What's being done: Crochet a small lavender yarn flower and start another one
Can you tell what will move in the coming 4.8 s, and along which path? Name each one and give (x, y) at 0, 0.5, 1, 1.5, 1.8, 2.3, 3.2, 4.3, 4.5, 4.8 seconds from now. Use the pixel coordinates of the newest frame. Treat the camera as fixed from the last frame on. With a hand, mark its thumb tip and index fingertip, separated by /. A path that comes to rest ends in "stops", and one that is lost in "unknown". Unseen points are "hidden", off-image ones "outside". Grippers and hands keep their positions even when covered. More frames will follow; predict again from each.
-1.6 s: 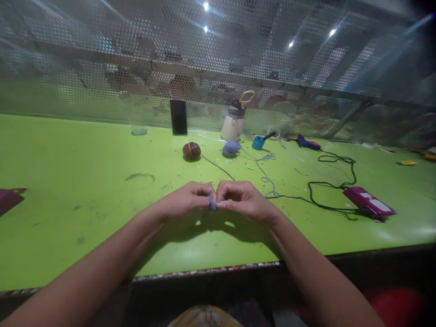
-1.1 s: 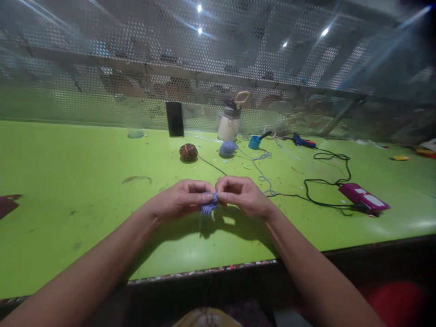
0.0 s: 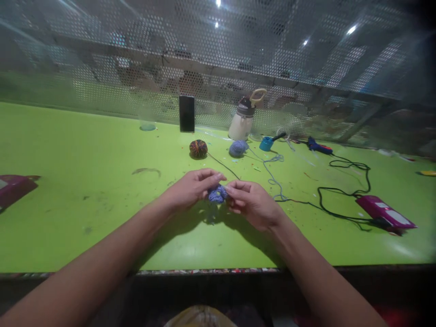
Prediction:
small lavender crocheted flower: (217, 194) (218, 181) (222, 189) (220, 185) (221, 188) (223, 191) (220, 186) (222, 198) (222, 198) (219, 189)
left hand: (226, 179)/(223, 182) (227, 186)/(222, 176) (225, 194)/(222, 184) (225, 185)/(223, 179) (225, 187)/(223, 180) (226, 191)/(223, 179) (216, 185)/(220, 187) (226, 199)/(225, 195) (225, 197)/(223, 194) (222, 192)/(221, 189)
right hand: (224, 189)/(229, 196) (227, 184)/(229, 190) (232, 191)/(235, 196) (227, 187)/(228, 192) (229, 190)/(230, 194) (233, 180)/(230, 189) (227, 194)/(226, 188) stops

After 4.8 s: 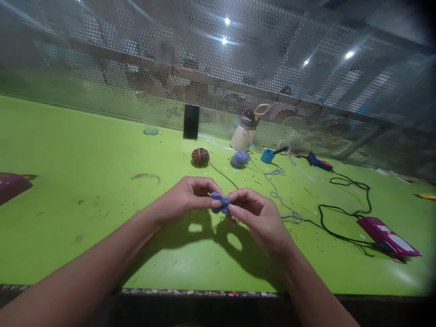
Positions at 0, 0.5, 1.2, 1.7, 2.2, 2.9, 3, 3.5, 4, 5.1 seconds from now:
small lavender crocheted flower: (221, 203) (221, 207) (222, 207) (227, 206) (230, 204) (225, 207) (225, 207) (223, 210) (224, 211) (221, 205)
left hand: (224, 205)/(223, 202) (223, 202)/(216, 211) (220, 204)/(223, 210) (219, 206)/(224, 212) (220, 214)/(234, 211) (228, 203)/(224, 202) (227, 201)/(224, 201) (229, 204)/(227, 206) (229, 205)/(230, 205) (226, 196)/(226, 199)
right hand: (229, 207)/(229, 203) (233, 216)/(223, 216) (234, 216)/(224, 219) (237, 215)/(231, 217) (238, 214)/(235, 213) (231, 205)/(232, 207) (232, 204)/(233, 206) (229, 206)/(230, 208) (227, 206)/(229, 209) (228, 205)/(227, 202)

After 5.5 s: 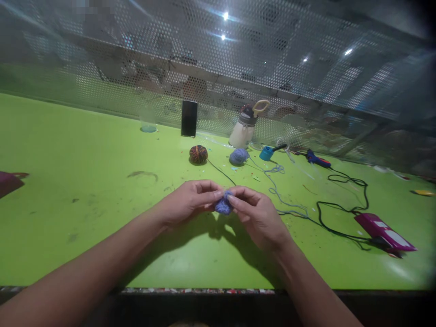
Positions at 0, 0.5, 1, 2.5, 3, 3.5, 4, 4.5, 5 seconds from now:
left hand: (228, 197)/(226, 197) (229, 200)/(226, 192) (222, 201)/(223, 199) (229, 199)/(232, 189) (225, 197)/(229, 186) (224, 198)/(226, 190) (221, 200)/(222, 190) (217, 195)/(224, 187) (225, 198)/(233, 196)
right hand: (229, 199)/(228, 198) (229, 201)/(228, 202) (224, 203)/(223, 207) (245, 196)/(234, 206) (232, 198)/(233, 204) (227, 201)/(228, 203) (225, 207)/(225, 209) (229, 197)/(229, 202) (231, 201)/(233, 201)

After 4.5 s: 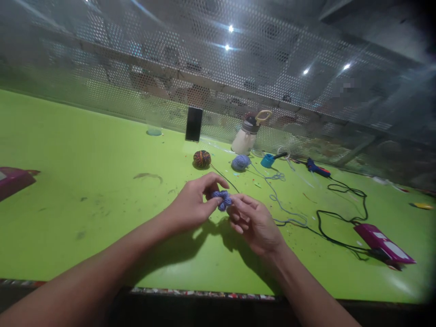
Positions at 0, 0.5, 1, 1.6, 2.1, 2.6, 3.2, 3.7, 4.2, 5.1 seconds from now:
small lavender crocheted flower: (222, 201) (229, 207) (228, 201) (223, 201) (222, 203) (224, 201) (221, 207) (221, 202) (219, 209) (222, 211)
left hand: (221, 200)/(228, 192) (228, 202)/(236, 201) (232, 206)/(235, 200) (227, 207)/(233, 194) (226, 206)/(228, 194) (226, 203)/(229, 189) (226, 210)/(227, 189) (227, 204)/(221, 186) (226, 210)/(223, 200) (225, 210)/(224, 194)
right hand: (233, 201)/(232, 207) (234, 205)/(236, 206) (236, 202)/(233, 206) (232, 202)/(235, 209) (231, 208)/(229, 210) (243, 195)/(245, 206) (226, 210)/(225, 213) (232, 206)/(227, 209) (224, 212)/(227, 216) (229, 206)/(234, 212)

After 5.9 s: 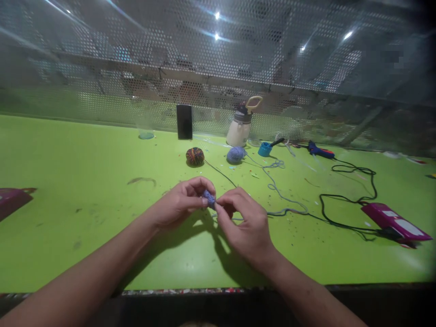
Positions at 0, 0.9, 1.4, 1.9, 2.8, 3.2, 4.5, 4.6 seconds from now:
small lavender crocheted flower: (209, 199) (210, 203) (209, 207) (211, 209) (214, 207) stops
left hand: (213, 203)/(212, 192) (212, 206)/(207, 191) (212, 206)/(210, 193) (211, 207)/(214, 194) (213, 198)/(213, 202) (214, 198)/(213, 202) stops

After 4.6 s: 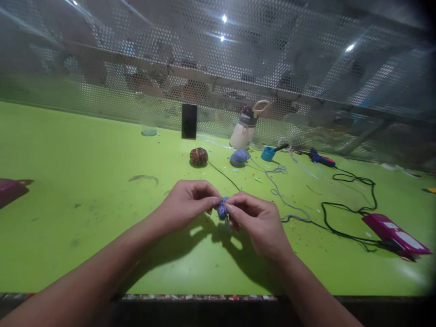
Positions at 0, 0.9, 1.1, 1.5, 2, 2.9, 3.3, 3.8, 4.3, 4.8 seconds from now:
small lavender crocheted flower: (223, 209) (223, 205) (222, 206) (224, 206) (223, 205) (225, 213) (221, 218) (226, 215) (219, 212) (219, 214)
left hand: (224, 202)/(223, 204) (221, 198)/(224, 204) (221, 198)/(222, 204) (225, 202)/(225, 202) (221, 199)/(225, 203) (229, 202)/(234, 198) (225, 209)/(222, 215) (229, 209)/(226, 213) (224, 204)/(222, 207) (226, 204)/(225, 209)
right hand: (224, 206)/(224, 208) (224, 207)/(225, 207) (224, 207)/(224, 208) (224, 207)/(225, 207) (224, 204)/(223, 208) (227, 210)/(229, 213) (224, 216)/(227, 217) (230, 208)/(229, 213) (227, 213)/(229, 215) (225, 210)/(226, 209)

